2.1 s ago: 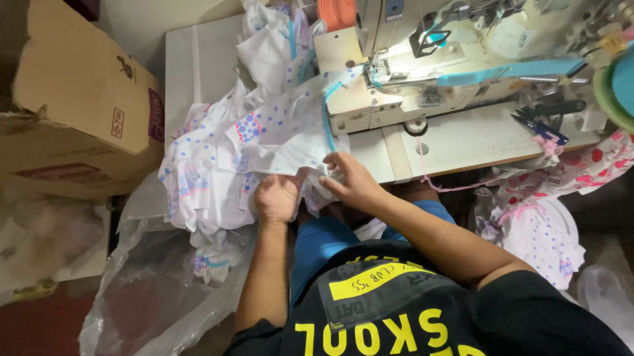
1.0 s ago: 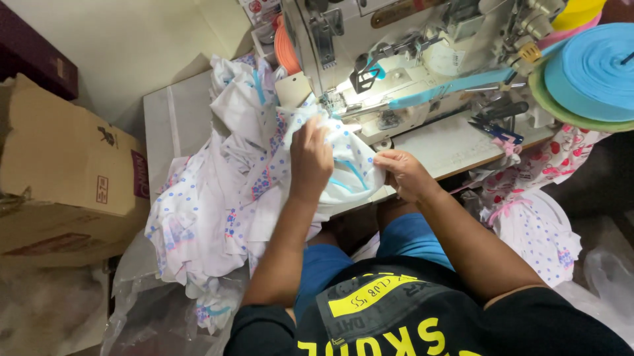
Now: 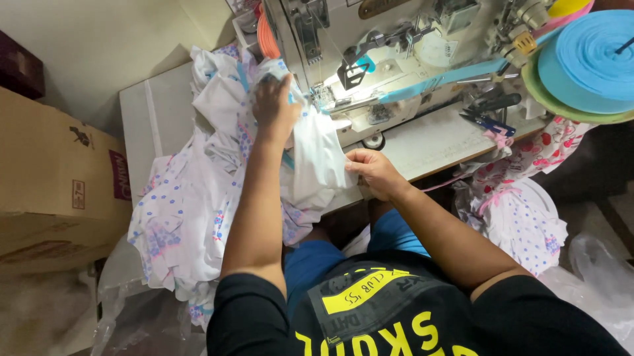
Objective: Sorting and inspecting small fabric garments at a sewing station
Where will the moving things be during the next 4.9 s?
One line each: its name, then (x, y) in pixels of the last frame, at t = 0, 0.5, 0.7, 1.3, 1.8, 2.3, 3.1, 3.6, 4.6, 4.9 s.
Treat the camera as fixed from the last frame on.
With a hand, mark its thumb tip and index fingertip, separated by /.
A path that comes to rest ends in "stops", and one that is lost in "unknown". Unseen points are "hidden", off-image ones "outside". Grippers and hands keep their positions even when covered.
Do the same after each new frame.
white polka-dot garment: (312, 148) (299, 139) (291, 124) (242, 106) stops
white polka-dot garment: hidden hidden hidden (286, 203) (285, 198) (277, 195) (191, 162) (127, 229) (245, 219) (260, 203)
left hand: (298, 104)/(290, 79) (296, 178)/(301, 164) (280, 137)/(288, 128) (252, 131)/(255, 118) (257, 185)/(257, 182) (269, 202)/(267, 184) (134, 150)/(163, 114) outside (233, 191)/(237, 185) (243, 199)/(240, 174)
right hand: (345, 164)/(342, 160) (347, 154)/(342, 137) (336, 134)/(327, 127) (350, 162)/(340, 153) (329, 187)/(320, 178) (332, 199)/(323, 184) (238, 181)/(238, 155) (293, 179)/(278, 171) (289, 230)/(282, 214) (326, 197)/(310, 169)

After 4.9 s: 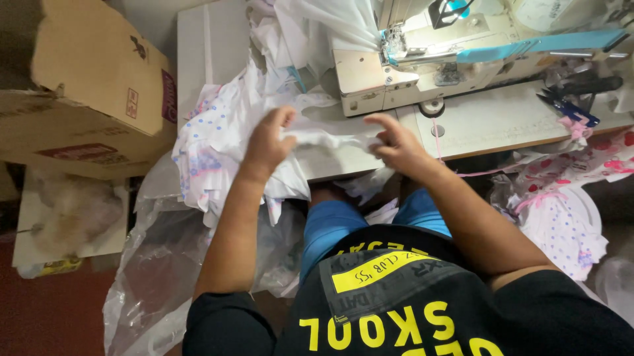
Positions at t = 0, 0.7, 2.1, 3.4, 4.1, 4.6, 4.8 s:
white polka-dot garment: (312, 140) (307, 147) (343, 122) (368, 71) (395, 128) (376, 109) (373, 100)
left hand: (289, 138)/(292, 112) (270, 177)/(277, 175) (339, 70)/(337, 72) (325, 72)/(320, 60) (349, 160)/(356, 158) (342, 151)/(349, 128) (340, 101)/(341, 82)
right hand: (373, 153)/(363, 121) (394, 171)/(388, 161) (375, 161)/(366, 146) (400, 134)/(400, 141) (480, 137)/(474, 126) (399, 117)/(396, 124) (401, 120)/(397, 127)

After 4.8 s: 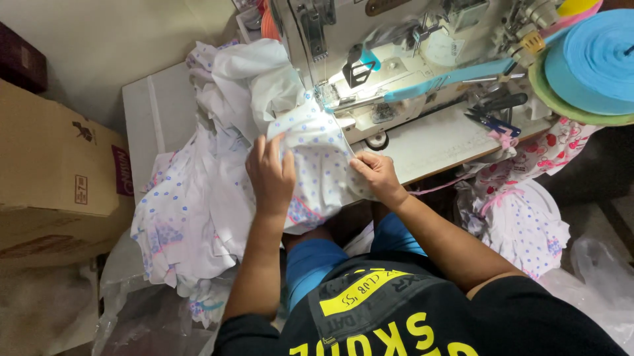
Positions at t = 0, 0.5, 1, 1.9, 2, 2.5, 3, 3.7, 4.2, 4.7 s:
white polka-dot garment: (315, 153) (296, 101) (286, 88) (330, 169) (350, 179) (265, 187) (304, 185) (323, 164) (323, 165) (314, 149)
left hand: (289, 155)/(285, 138) (299, 111)/(297, 95) (293, 98)/(295, 83) (316, 201)/(310, 190) (330, 240)/(319, 240) (270, 224)/(267, 212) (316, 142)/(323, 129) (316, 126)/(310, 117) (316, 146)/(310, 117) (310, 145)/(307, 128)
right hand: (350, 160)/(348, 167) (344, 158)/(340, 153) (335, 134)/(326, 124) (378, 177)/(381, 179) (399, 168)/(406, 169) (288, 194)/(287, 186) (332, 178)/(328, 175) (363, 154)/(363, 157) (357, 177)/(355, 181) (333, 155)/(333, 154)

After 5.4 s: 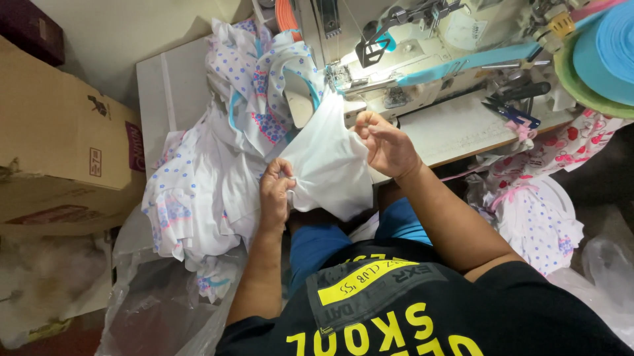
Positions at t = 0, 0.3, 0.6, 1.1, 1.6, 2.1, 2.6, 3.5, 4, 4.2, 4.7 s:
white polka-dot garment: (325, 153) (325, 154) (317, 147) (282, 98) (252, 76) stops
white polka-dot garment: hidden hidden hidden hidden (241, 190) (237, 191) (187, 238) (275, 187) (332, 165) (342, 166) (321, 131)
left hand: (292, 183)/(288, 175) (296, 181)/(301, 172) (292, 158)/(299, 137) (280, 85)/(280, 70) (199, 154)/(199, 149) (205, 201)/(201, 195) outside/(11, 231) (258, 207)/(269, 182) (336, 123)/(339, 103) (342, 114)/(337, 92) (302, 165)/(294, 157)
right hand: (368, 129)/(360, 122) (358, 148)/(355, 125) (363, 144)/(357, 129) (345, 109)/(339, 105) (268, 143)/(256, 120) (257, 169)/(251, 136) (317, 173)/(304, 163) (346, 183)/(336, 177) (366, 174)/(363, 179) (376, 166)/(374, 171) (373, 164)/(371, 169)

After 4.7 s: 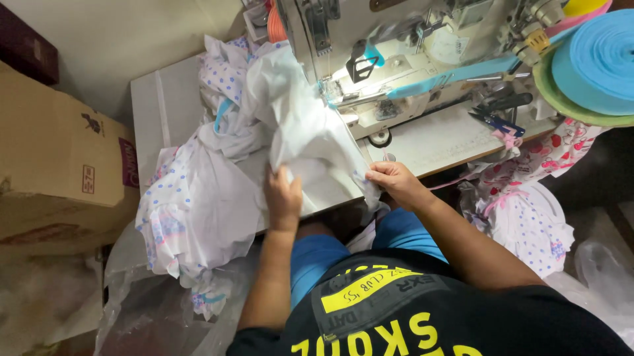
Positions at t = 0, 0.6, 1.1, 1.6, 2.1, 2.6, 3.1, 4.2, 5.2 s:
white polka-dot garment: (315, 143) (305, 115) (342, 157) (338, 153) (314, 158) (295, 99) (277, 79) (339, 158) (269, 168)
left hand: (297, 177)/(289, 169) (317, 144)/(328, 133) (327, 203)/(341, 201) (336, 199)/(338, 185) (289, 137)/(292, 126) (328, 133)/(318, 124) (298, 91)/(301, 73) (290, 176)/(293, 163) (287, 156)/(280, 146)
right hand: (367, 175)/(366, 180) (339, 140)/(342, 147) (373, 175)/(372, 172) (347, 137)/(347, 138) (350, 148)/(348, 155) (350, 151)/(346, 152) (335, 126)/(331, 122) (400, 148)/(400, 148) (307, 191)/(312, 189)

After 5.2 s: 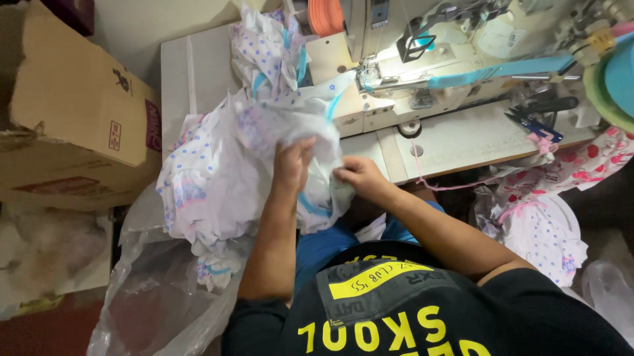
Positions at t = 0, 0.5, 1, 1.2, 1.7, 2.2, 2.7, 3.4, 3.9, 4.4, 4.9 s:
white polka-dot garment: (302, 143) (354, 156) (365, 139) (360, 135) (346, 123) (348, 128) (327, 85) (313, 80) stops
white polka-dot garment: hidden hidden hidden hidden hidden hidden hidden (262, 158) (304, 192) (274, 216) (283, 182)
left hand: (316, 135)/(310, 125) (361, 126)/(356, 100) (346, 123)/(354, 111) (360, 153)/(363, 131) (335, 84)/(333, 60) (338, 182)/(345, 172) (316, 85)/(319, 81) (252, 169)/(248, 163) (344, 188)/(348, 158) (155, 179)/(146, 179) (249, 160)/(241, 149)
right hand: (332, 173)/(337, 172) (392, 165)/(391, 167) (403, 141)/(404, 144) (400, 145)/(401, 148) (374, 144)/(375, 147) (382, 153)/(384, 131) (368, 110)/(363, 101) (267, 124)/(266, 107) (270, 119)/(269, 115) (362, 151)/(351, 154) (337, 189)/(335, 186)

